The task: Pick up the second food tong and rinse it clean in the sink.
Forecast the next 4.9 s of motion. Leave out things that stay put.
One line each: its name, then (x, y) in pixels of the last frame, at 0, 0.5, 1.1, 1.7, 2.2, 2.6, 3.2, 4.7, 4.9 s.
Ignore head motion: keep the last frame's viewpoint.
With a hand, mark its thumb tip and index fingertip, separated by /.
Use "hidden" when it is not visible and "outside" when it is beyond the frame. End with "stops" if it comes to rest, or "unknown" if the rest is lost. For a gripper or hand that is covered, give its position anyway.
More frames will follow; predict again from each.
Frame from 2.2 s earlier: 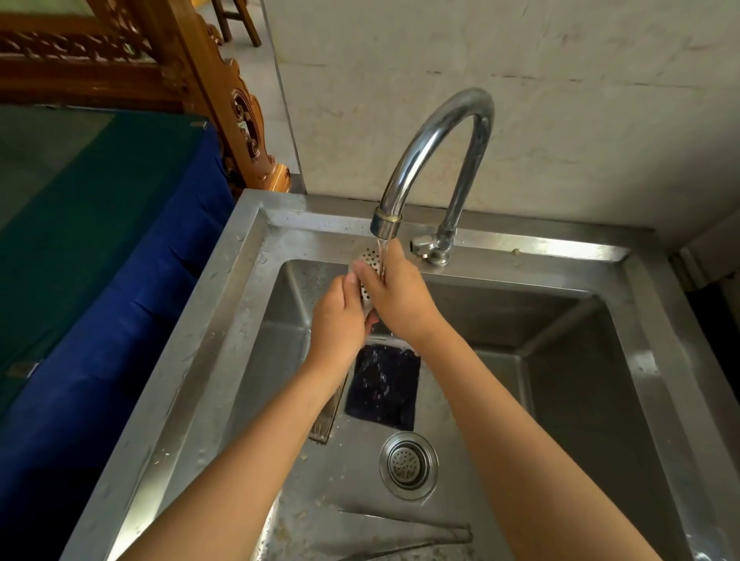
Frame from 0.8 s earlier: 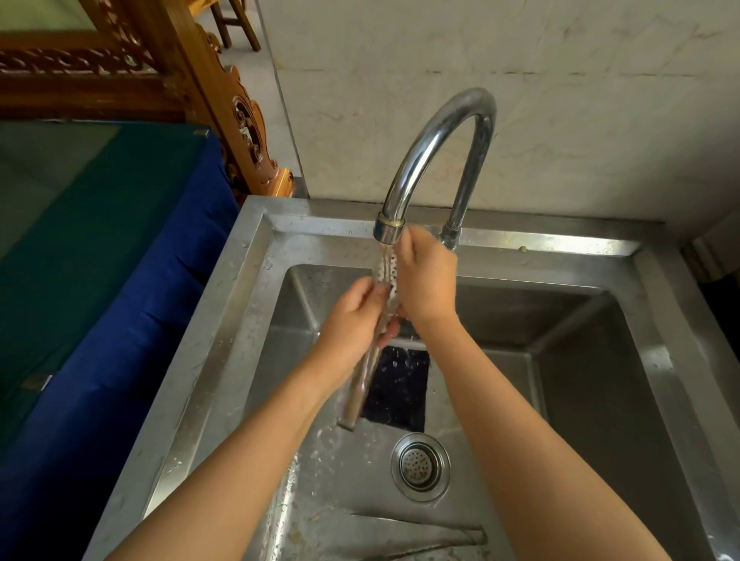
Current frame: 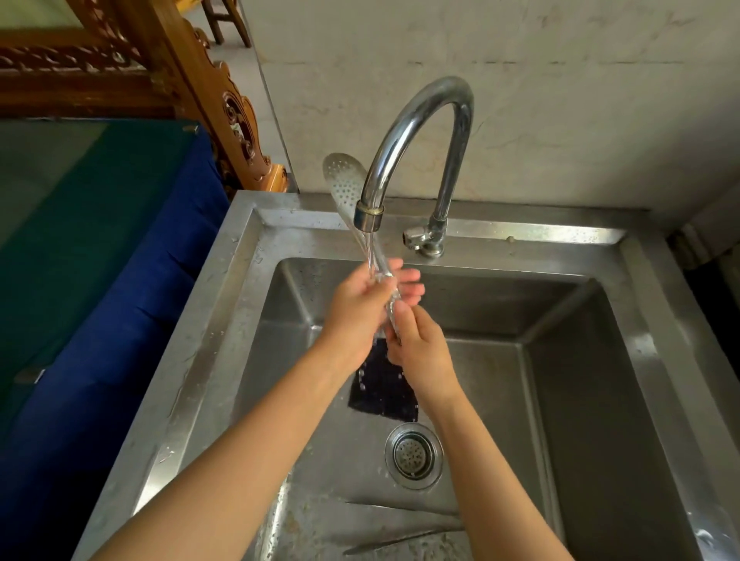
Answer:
nested perforated steel tongs: (375, 252) (375, 257) (372, 263) (374, 300) (378, 340) (359, 313) (372, 291) (378, 294) (365, 235)
left hand: (392, 276)/(403, 263) (381, 251)/(397, 253) (379, 262)/(384, 247) (363, 267)/(388, 274) (373, 292)/(394, 286) (344, 256)/(373, 315) (369, 258)/(402, 317) (368, 277)/(386, 277) (346, 256)/(375, 263)
right hand: (396, 302)/(389, 326) (398, 321)/(380, 313) (388, 329)/(385, 335) (374, 225)/(349, 251) (394, 218)/(376, 264) (351, 227)/(347, 240) (374, 226)/(360, 225) (380, 240)/(366, 263) (362, 269)/(351, 279)

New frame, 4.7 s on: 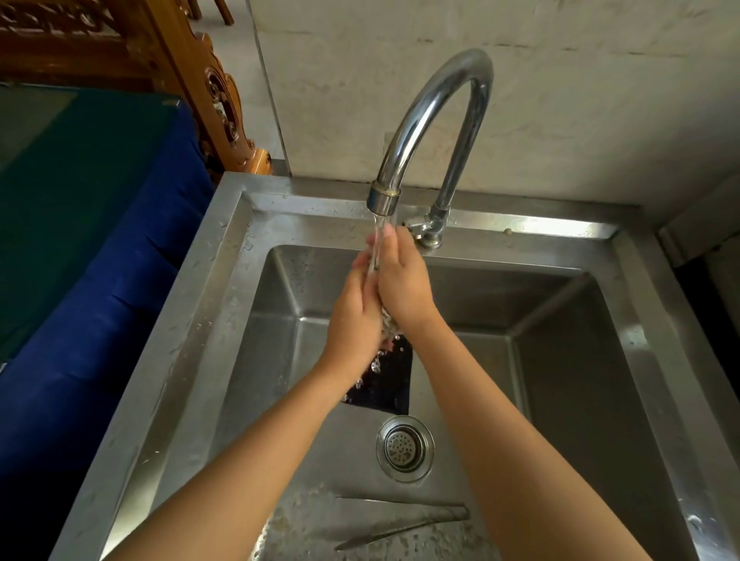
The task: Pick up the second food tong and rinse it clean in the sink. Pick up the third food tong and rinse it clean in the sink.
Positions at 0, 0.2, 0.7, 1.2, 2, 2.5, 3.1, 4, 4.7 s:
nested perforated steel tongs: (380, 283) (370, 220) (386, 273) (402, 302) (383, 337) (343, 382) (420, 363) (392, 343) (402, 334)
single perforated steel tong: (405, 517) (405, 517) (405, 517) (405, 517) (405, 517) (406, 507) (374, 396) (400, 355) (416, 346)
left hand: (372, 265)/(389, 265) (349, 242)/(379, 250) (366, 223)/(388, 231) (414, 212)/(428, 228) (410, 259)/(386, 299) (351, 307)/(340, 342) (451, 444)/(413, 425) (355, 285)/(343, 269) (400, 255)/(407, 250)
right hand: (385, 226)/(367, 251) (366, 257)/(353, 267) (406, 291)/(390, 316) (385, 368)/(378, 354) (408, 458)/(402, 444) (411, 508)/(402, 482) (393, 382)/(375, 389) (379, 359)/(375, 354) (408, 331)/(411, 312)

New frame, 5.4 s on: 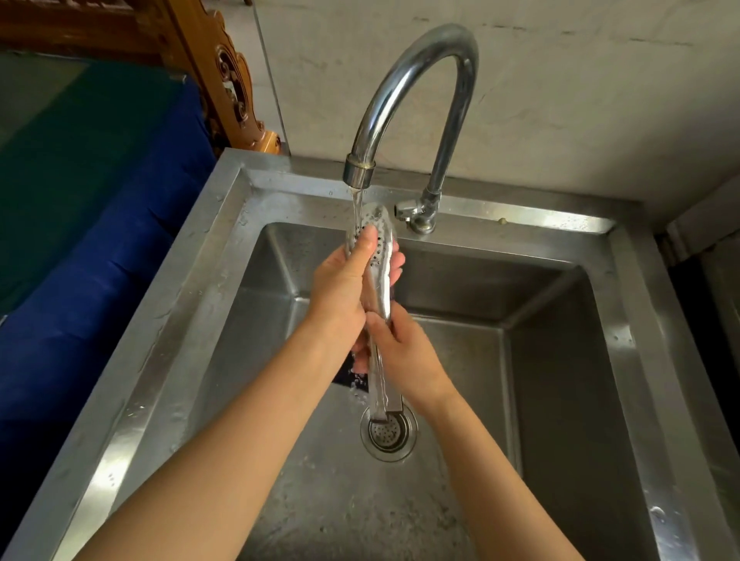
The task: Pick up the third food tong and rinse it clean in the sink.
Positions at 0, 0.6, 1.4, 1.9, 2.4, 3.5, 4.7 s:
nested perforated steel tongs: (379, 312) (385, 316) (378, 318) (357, 334) (338, 347) (322, 326) (311, 325)
single perforated steel tong: (385, 317) (392, 321) (381, 321) (357, 337) (345, 349) (325, 327) (314, 329)
left hand: (374, 229)/(388, 237) (383, 238)/(392, 237) (366, 273)/(375, 268) (345, 251)/(358, 253) (351, 257)/(364, 254) (324, 268)/(349, 304) (281, 284)/(298, 346)
right hand: (365, 314)/(358, 325) (379, 286)/(363, 302) (385, 271)/(373, 293) (358, 259)/(373, 282) (363, 234)/(363, 264) (330, 243)/(349, 255) (330, 277)/(332, 234)

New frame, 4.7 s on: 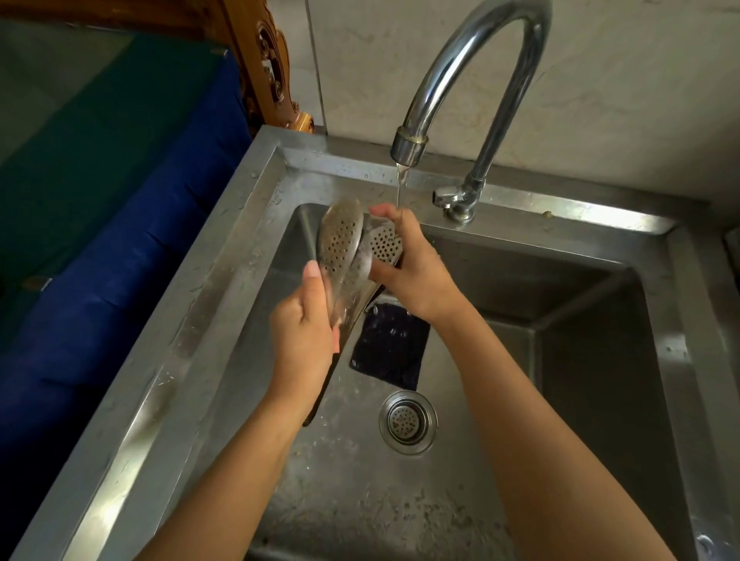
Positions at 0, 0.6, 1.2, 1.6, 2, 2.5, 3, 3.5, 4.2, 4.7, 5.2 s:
nested perforated steel tongs: (342, 309) (355, 297) (360, 285) (377, 238) (395, 236) (381, 261) (393, 275) (389, 272) (399, 276) (401, 273) (391, 244)
single perforated steel tong: (348, 312) (360, 302) (365, 290) (383, 243) (402, 249) (389, 265) (400, 279) (395, 276) (405, 280) (407, 277) (395, 247)
left hand: (316, 263)/(329, 329) (322, 246)/(355, 307) (313, 234)/(357, 285) (326, 188)/(362, 209) (366, 215)/(382, 219) (371, 231)/(388, 231) (365, 180)/(370, 169) (390, 184)/(428, 187) (413, 183)/(401, 174) (462, 174)/(436, 225) (419, 152)/(409, 176)
right hand: (364, 261)/(369, 217) (415, 203)/(396, 224) (382, 236)/(379, 216) (405, 281)/(396, 252) (403, 263)/(411, 205) (366, 209)/(368, 204) (380, 192)/(385, 199) (411, 185)/(405, 165) (391, 262)/(384, 252) (405, 259)/(376, 294) (412, 273)/(393, 286)

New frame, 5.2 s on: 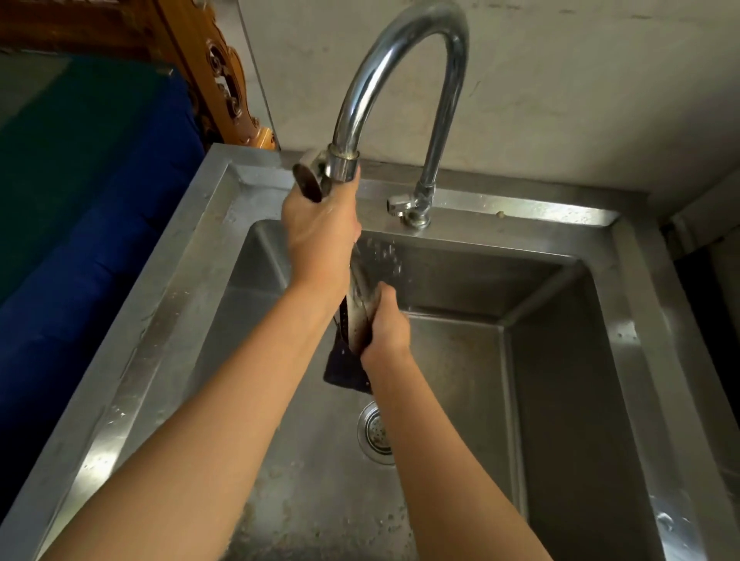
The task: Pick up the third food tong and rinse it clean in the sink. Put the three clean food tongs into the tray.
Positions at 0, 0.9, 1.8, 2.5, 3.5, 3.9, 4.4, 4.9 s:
nested perforated steel tongs: (342, 257) (266, 255) (332, 240) (331, 322) (373, 470) (380, 454) (167, 407) outside
single perforated steel tong: (347, 260) (262, 265) (330, 243) (335, 324) (367, 469) (344, 461) (55, 522) outside
left hand: (355, 166)/(346, 190) (329, 236)/(330, 233) (356, 214)/(359, 245) (347, 324)/(336, 354) (361, 441)/(379, 455) (332, 440)/(358, 446) outside/(47, 460) outside
right hand: (371, 283)/(354, 297) (385, 259)/(374, 281) (395, 206)/(387, 229) (383, 258)/(370, 304) (376, 468)/(369, 484) (385, 465)/(377, 476) (207, 436)/(265, 352) outside

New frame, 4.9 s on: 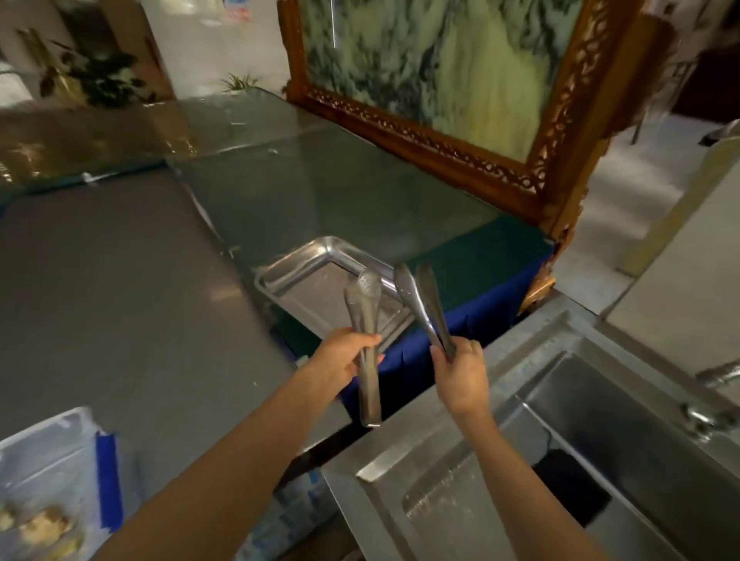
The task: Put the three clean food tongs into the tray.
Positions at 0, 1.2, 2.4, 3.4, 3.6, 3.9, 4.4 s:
nested perforated steel tongs: (432, 318) (370, 290) (361, 299) stops
single perforated steel tong: (367, 347) (321, 306) (337, 307) (321, 322) (319, 321) (316, 320) (313, 320)
left hand: (378, 343)/(376, 341) (327, 298)/(324, 297) (320, 327)/(310, 326) (301, 329)/(295, 328) (299, 329)/(295, 326) (297, 328)/(291, 325) (292, 323)/(282, 329)
right hand: (436, 348)/(446, 345) (376, 301)/(383, 291) (344, 318)/(349, 316) (327, 327)/(339, 322) (326, 326)/(340, 322) (319, 328)/(336, 325) (317, 328)/(341, 324)

